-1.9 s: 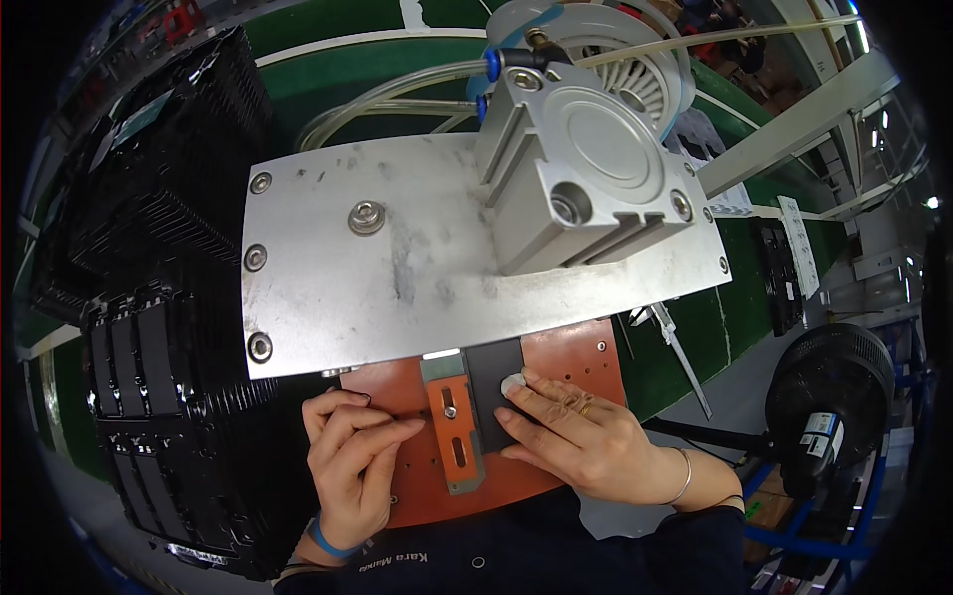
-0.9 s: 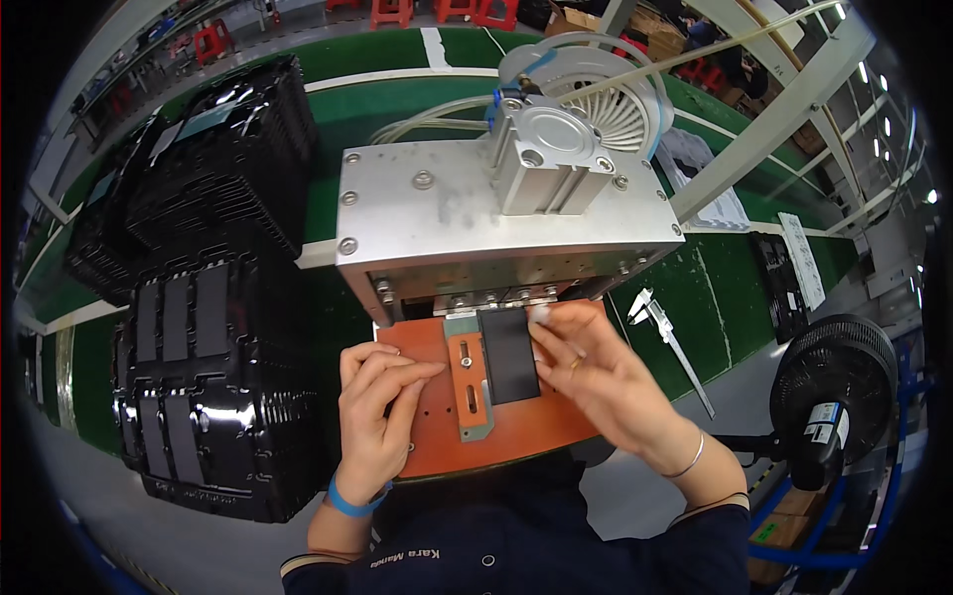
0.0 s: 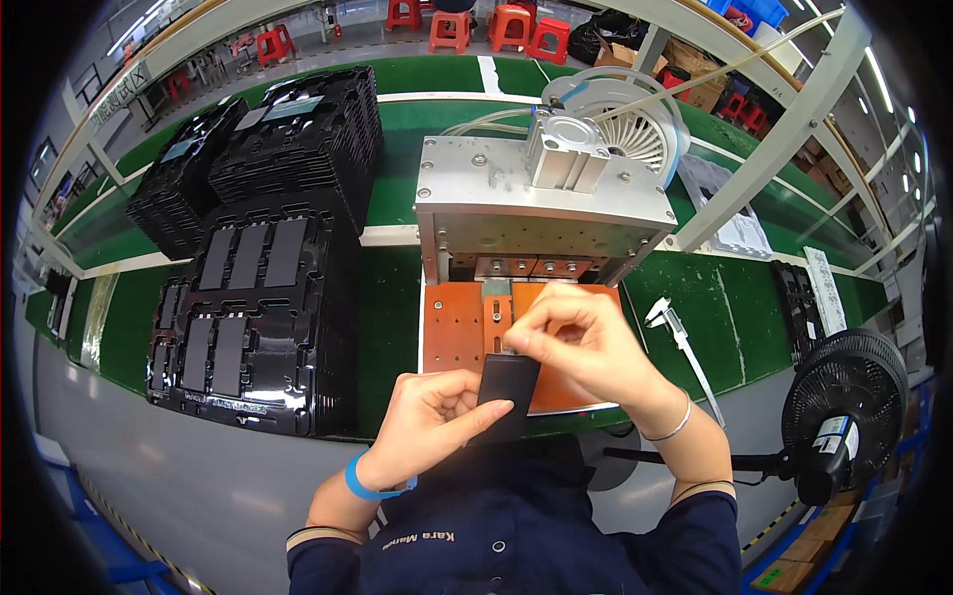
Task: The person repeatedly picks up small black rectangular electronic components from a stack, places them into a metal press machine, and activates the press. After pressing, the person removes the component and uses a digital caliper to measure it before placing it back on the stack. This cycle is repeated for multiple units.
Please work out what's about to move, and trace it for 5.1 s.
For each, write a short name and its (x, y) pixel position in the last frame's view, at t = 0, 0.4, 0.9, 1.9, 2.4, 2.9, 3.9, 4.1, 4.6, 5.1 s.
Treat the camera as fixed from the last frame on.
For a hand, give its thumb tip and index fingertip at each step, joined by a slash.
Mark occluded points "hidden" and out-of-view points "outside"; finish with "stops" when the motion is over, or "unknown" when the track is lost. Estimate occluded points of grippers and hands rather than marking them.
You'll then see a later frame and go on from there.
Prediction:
black rectangular battery cell: (506, 393) (504, 388) (518, 367) (454, 361) (453, 361) (453, 362) (517, 380) (546, 357) (534, 369) (539, 371)
silver digital caliper: (682, 342) (682, 342) (682, 342) (714, 354) (622, 339) (614, 336) (706, 324) (700, 330) (665, 289) (665, 289)
left hand: (507, 406)/(498, 404) (505, 401)/(495, 403) (460, 394)/(470, 377) (474, 351)/(470, 353) (473, 352)/(463, 354) (474, 356)/(462, 355) (511, 385)/(530, 360) (525, 373)/(554, 339) (542, 418)/(526, 366) (556, 420)/(528, 369)
right hand: (517, 340)/(513, 342) (539, 327)/(535, 331) (545, 399)/(543, 384) (710, 366)/(723, 340) (594, 376)/(615, 325) (582, 374)/(599, 325) (684, 345)/(706, 320) (687, 336)/(701, 324) (666, 324)/(679, 306) (552, 351)/(542, 324)

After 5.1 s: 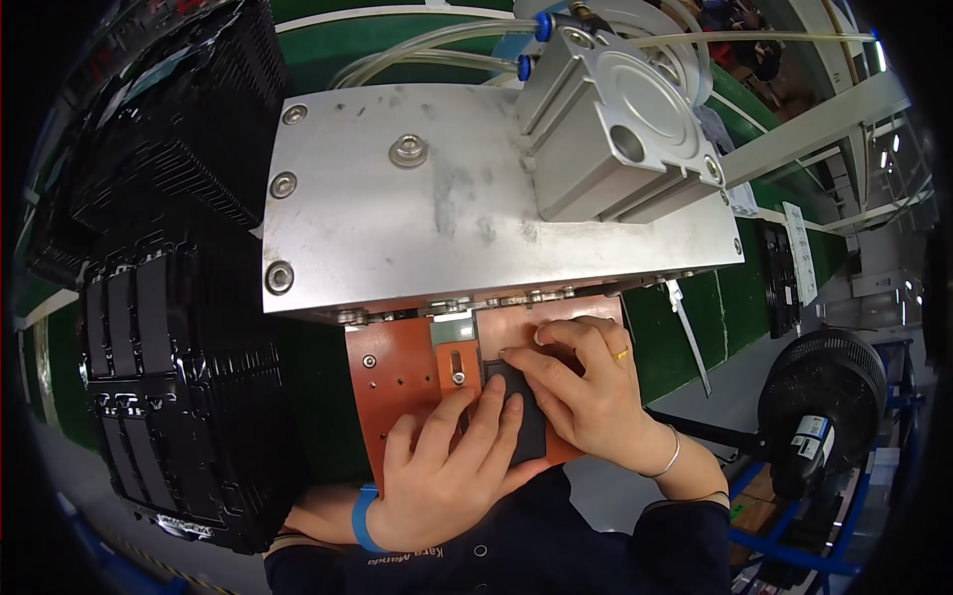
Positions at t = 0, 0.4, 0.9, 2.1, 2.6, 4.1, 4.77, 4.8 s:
black rectangular battery cell: (515, 409) (514, 407) (514, 408) (499, 362) (515, 397) (518, 414) (502, 359) (499, 364)
left hand: (539, 462)/(502, 408) (538, 461)/(500, 409) (537, 460)/(501, 408) (492, 448)/(496, 390) (489, 452)/(499, 400) (482, 459)/(495, 410) (471, 462)/(472, 409) (448, 470)/(439, 425)
right hand: (530, 379)/(517, 351) (529, 381)/(523, 347) (534, 377)/(525, 352) (526, 426)/(519, 376) (529, 432)/(521, 383) (530, 432)/(524, 381) (528, 423)/(522, 375) (526, 423)/(519, 375)

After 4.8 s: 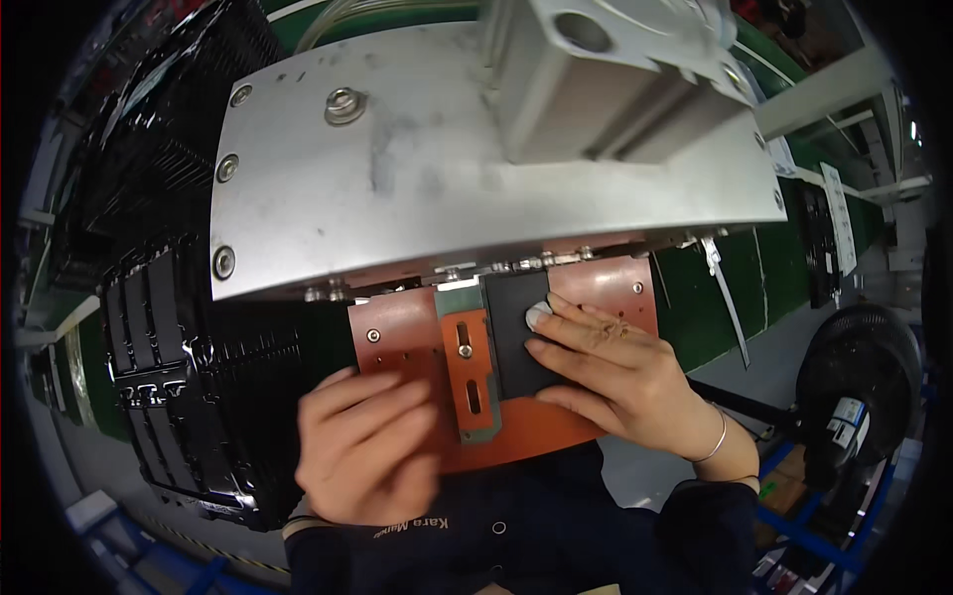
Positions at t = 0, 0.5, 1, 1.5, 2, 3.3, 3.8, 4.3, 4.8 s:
black rectangular battery cell: (520, 333) (528, 320) (507, 387) (251, 456) (210, 447) stops
black rectangular battery cell: (167, 305) (167, 305) (167, 305) (167, 305) (167, 305) (167, 305) (167, 305) (167, 305) (207, 282)
black rectangular battery cell: (118, 323) (118, 323) (118, 323) (118, 323) (118, 323) (118, 323) (118, 323) (118, 323) (139, 296)
left hand: (457, 448)/(445, 401) (410, 459)/(412, 450) (489, 437)/(473, 401) (258, 494)/(220, 480) (162, 421)/(142, 414) (111, 429)/(106, 409) (182, 413)/(159, 402) (149, 434)/(122, 421) (152, 295)/(132, 310)
right hand: (549, 397)/(540, 346) (572, 344)/(582, 292) (533, 436)/(559, 405) outside outside (480, 329)/(489, 330) (497, 319)/(505, 317) (326, 372)/(305, 359) (193, 260)/(192, 247)

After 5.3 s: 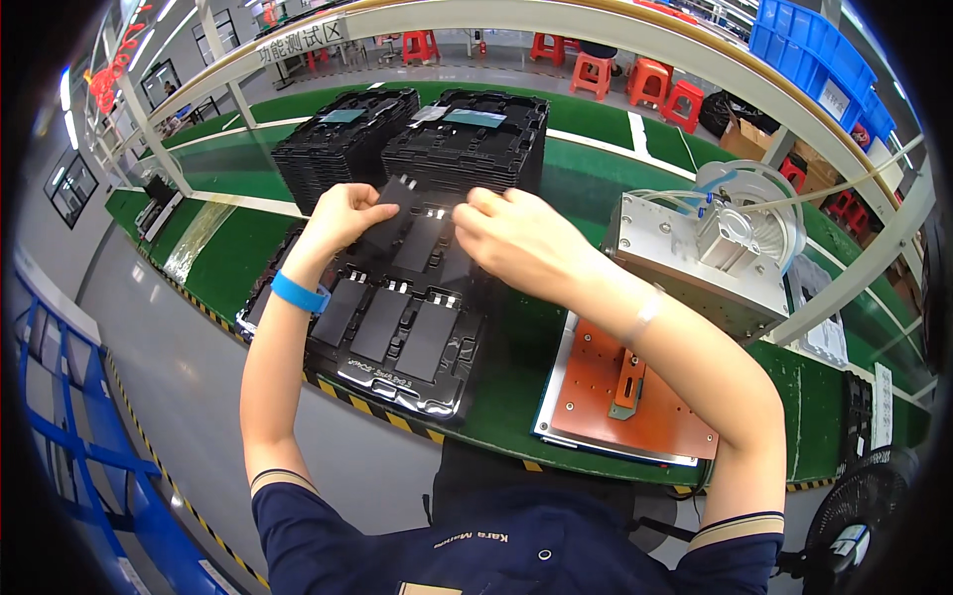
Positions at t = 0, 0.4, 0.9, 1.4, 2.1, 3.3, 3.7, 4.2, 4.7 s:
black rectangular battery cell: (460, 262) (661, 394) (647, 407) (646, 411) (645, 411) (645, 411) (644, 407) (649, 379) (650, 381)
black rectangular battery cell: (390, 213) (485, 257) stops
left hand: (401, 217)/(383, 221) (490, 249)/(463, 258) (579, 471)/(591, 437) (614, 480)/(634, 434) (611, 480)/(633, 435) (610, 476)/(633, 434) (606, 414)/(610, 390) (601, 412)/(611, 395) (598, 418)/(609, 406)
right hand: (483, 253)/(483, 242) (676, 403)/(666, 375) (662, 393)/(660, 373) (661, 393)/(661, 370) (659, 399)/(652, 374) (655, 400)/(648, 373) (633, 454)/(648, 421) (640, 425)/(653, 397) (641, 427)/(653, 397)

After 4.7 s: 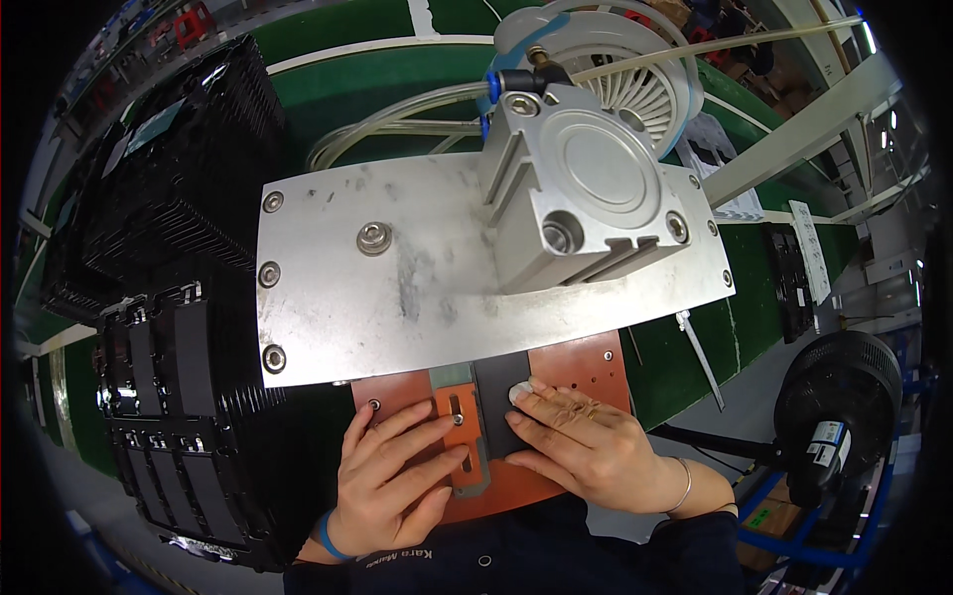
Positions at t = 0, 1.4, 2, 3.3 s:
black rectangular battery cell: (505, 402) (120, 368) (118, 382) (118, 382)
black rectangular battery cell: (194, 354) (190, 381) (539, 457) (516, 444)
left hand: (448, 487)/(459, 457) (115, 367)/(103, 336) (174, 511)/(148, 481) (500, 534)/(490, 469)
right hand: (517, 458)/(519, 418) (220, 354)/(178, 340) (542, 451)/(497, 442) (531, 430)/(518, 398)

